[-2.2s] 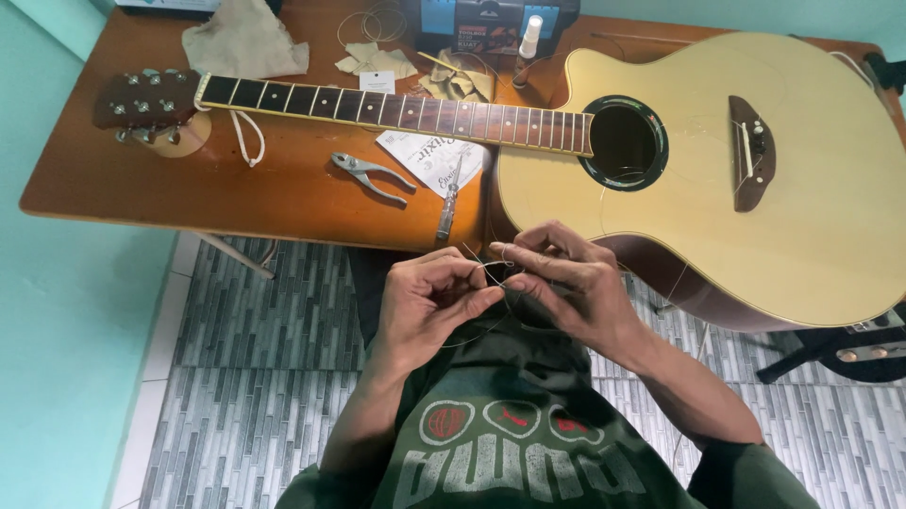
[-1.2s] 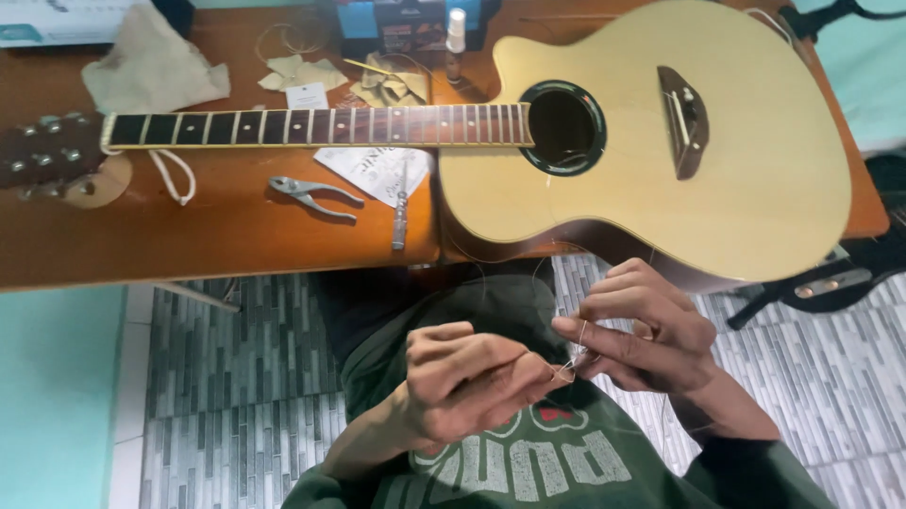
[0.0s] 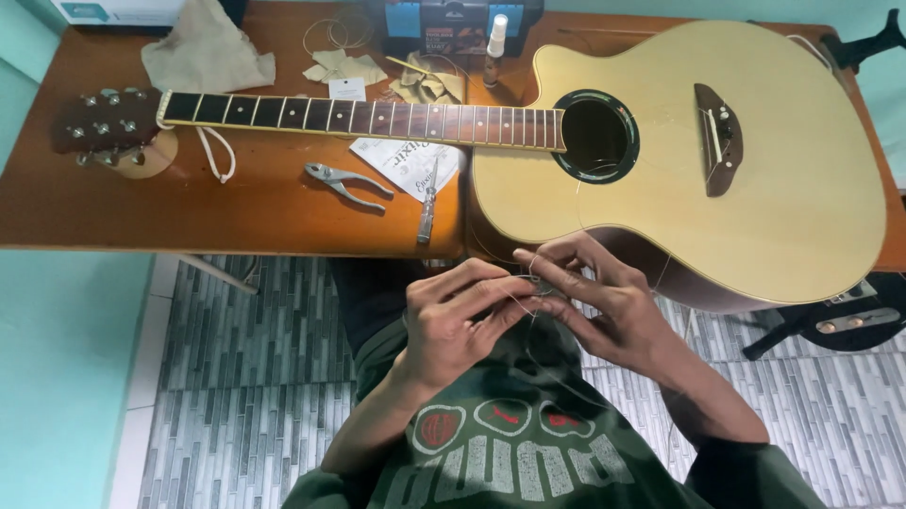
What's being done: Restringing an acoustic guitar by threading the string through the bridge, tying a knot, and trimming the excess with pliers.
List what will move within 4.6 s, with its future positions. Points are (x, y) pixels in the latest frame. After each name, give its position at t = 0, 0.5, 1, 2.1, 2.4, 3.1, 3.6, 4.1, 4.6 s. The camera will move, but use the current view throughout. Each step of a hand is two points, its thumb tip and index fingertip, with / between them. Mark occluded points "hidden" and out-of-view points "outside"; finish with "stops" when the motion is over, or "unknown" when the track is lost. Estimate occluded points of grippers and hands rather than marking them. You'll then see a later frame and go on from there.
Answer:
thin metal guitar string: (537, 293) (537, 289) (537, 296) (503, 378) (505, 345) (516, 287) (508, 291) (533, 300) (527, 317)
left hand: (535, 291)/(538, 286) (531, 285)/(533, 283) (506, 283)/(521, 296) (459, 376)/(451, 344) (478, 317)/(476, 308) (492, 324)/(524, 321) (495, 318)/(538, 303) (506, 312)/(546, 314) (504, 320)/(530, 334)
right hand: (536, 295)/(522, 257) (541, 288)/(533, 255) (547, 298)/(558, 260) (548, 393)/(533, 370) (518, 330)/(516, 327) (521, 247)/(512, 278) (511, 256)/(510, 286) (512, 268)/(516, 290) (511, 283)/(508, 305)

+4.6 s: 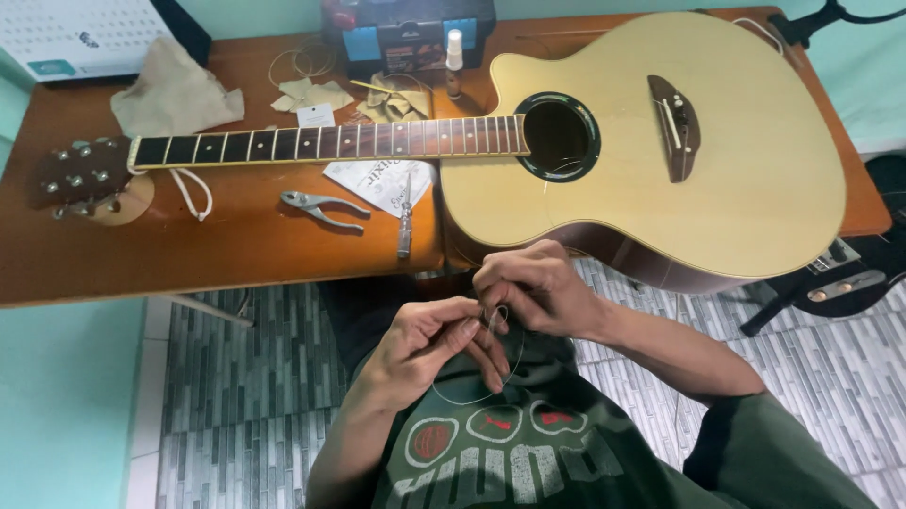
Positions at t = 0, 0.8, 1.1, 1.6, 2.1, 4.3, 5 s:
thin metal guitar string: (498, 320) (492, 295) (495, 302) (521, 324) (544, 308) (467, 280) (393, 334)
left hand: (477, 325)/(503, 336) (472, 319)/(496, 312) (470, 322)/(498, 325) (490, 352)/(522, 351) (527, 319)/(550, 331) (456, 296)/(468, 325) (357, 287)/(370, 280)
right hand: (478, 288)/(479, 310) (479, 269)/(484, 282) (478, 276)/(483, 286) (512, 300)/(502, 305) (571, 302)/(561, 288) unknown

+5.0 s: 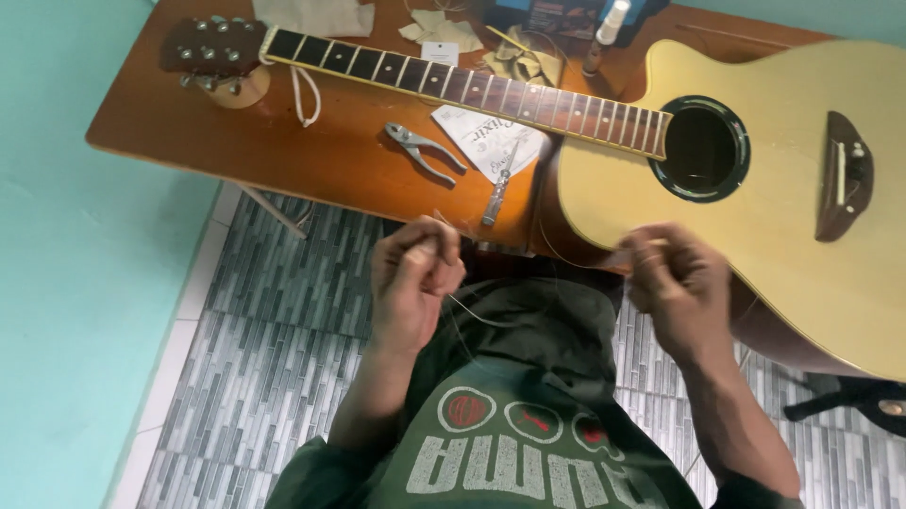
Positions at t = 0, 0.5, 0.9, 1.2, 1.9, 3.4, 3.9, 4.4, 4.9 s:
thin metal guitar string: (460, 301) (523, 309) (527, 292) (529, 266) (514, 272) (525, 276) (527, 280) (528, 280) (533, 276)
left hand: (443, 244)/(461, 242) (505, 304)/(500, 327) (517, 300)/(530, 324) (500, 277)/(512, 300) (505, 292)/(514, 320) (510, 279)/(531, 303) (513, 281)/(527, 302) (511, 276)/(527, 298) (525, 283)/(545, 304)
right hand: (626, 243)/(616, 249) (559, 302)/(540, 230) (532, 270)/(533, 276) (644, 247)/(673, 256) (561, 280)/(544, 251) (534, 267)/(528, 257) (539, 268)/(533, 280) (536, 268)/(527, 264) (533, 264)/(527, 256)

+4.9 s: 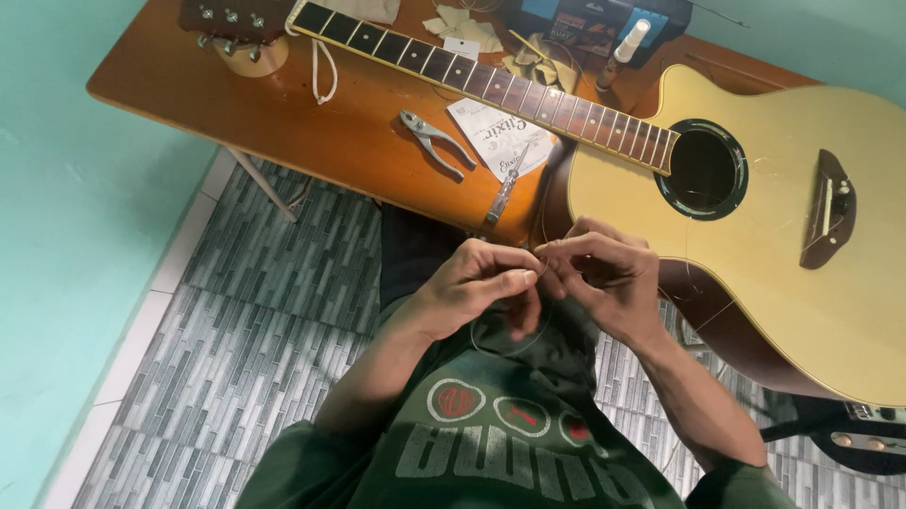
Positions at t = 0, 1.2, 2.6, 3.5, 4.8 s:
left hand: (536, 275)/(552, 297) (534, 273)/(547, 286) (536, 273)/(558, 280) (527, 274)/(549, 282) (534, 282)/(568, 286)
right hand: (542, 260)/(537, 251) (552, 266)/(544, 258) (557, 260)/(551, 261) (550, 261)/(557, 281) (560, 266)/(564, 265)

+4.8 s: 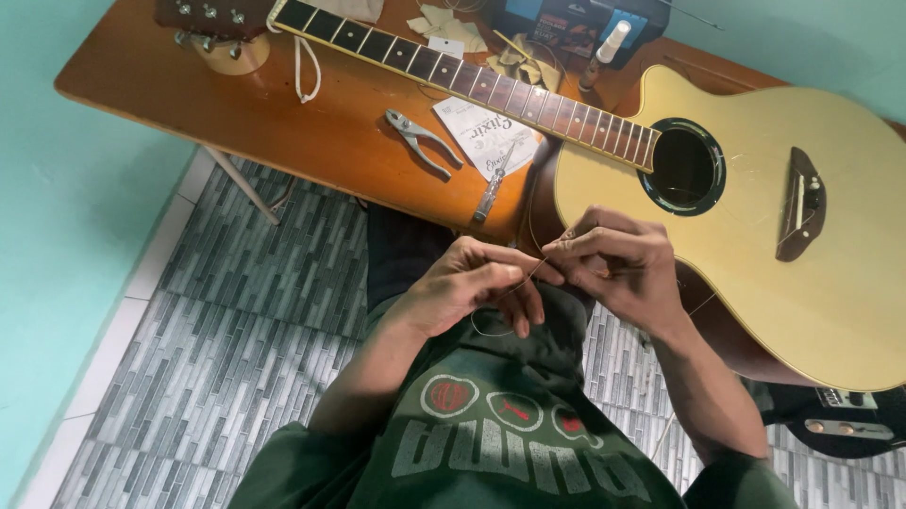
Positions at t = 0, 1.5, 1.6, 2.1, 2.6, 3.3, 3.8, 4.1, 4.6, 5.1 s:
thin metal guitar string: (535, 269) (540, 270) (540, 267) (532, 257) (541, 260) (535, 279) (545, 258) (545, 264) (549, 286) (553, 302)
left hand: (523, 278)/(557, 281) (534, 281)/(554, 309) (535, 278)/(552, 298) (529, 260)/(541, 275) (536, 281)/(547, 289) (532, 272)/(535, 278) (535, 258)/(543, 264) (540, 257)/(556, 276) (546, 293)/(567, 309) (542, 318)/(574, 328)
right hand: (549, 261)/(553, 261) (546, 263)/(548, 256) (547, 257)/(543, 248) (536, 255)/(537, 249) (548, 257)/(548, 255) (536, 278)/(541, 279) (563, 236)/(559, 257) (550, 246)/(551, 261) (554, 272)/(559, 285) (560, 289)/(555, 296)

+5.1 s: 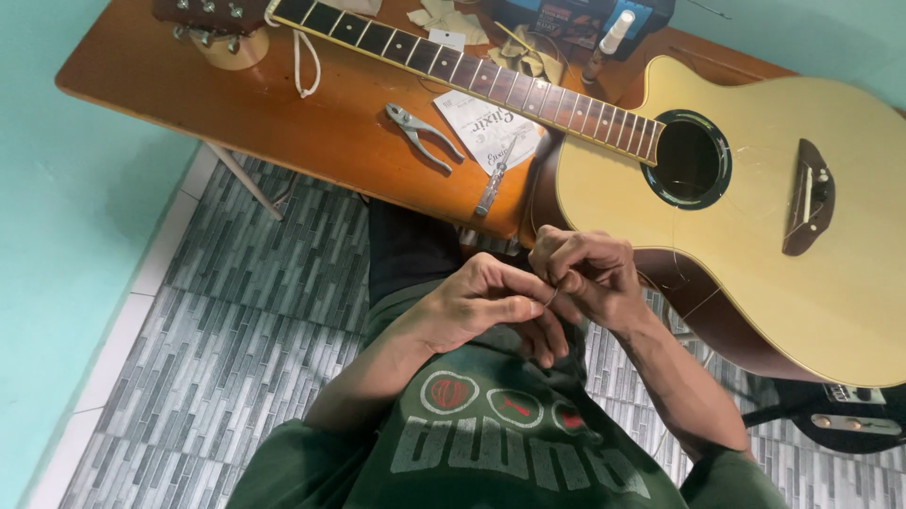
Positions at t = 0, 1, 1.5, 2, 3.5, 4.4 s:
thin metal guitar string: (552, 297) (551, 287) (555, 294) (545, 294) (540, 269) (543, 270)
left hand: (541, 313)/(573, 323) (546, 295)/(562, 310) (549, 302)/(571, 323) (539, 307)/(546, 332) (536, 269)/(546, 293) (535, 268)/(543, 296)
right hand: (559, 284)/(554, 290) (555, 275)/(555, 284) (561, 290)/(556, 299) (545, 282)/(546, 298) (543, 271)/(545, 268) (542, 264)/(544, 260)

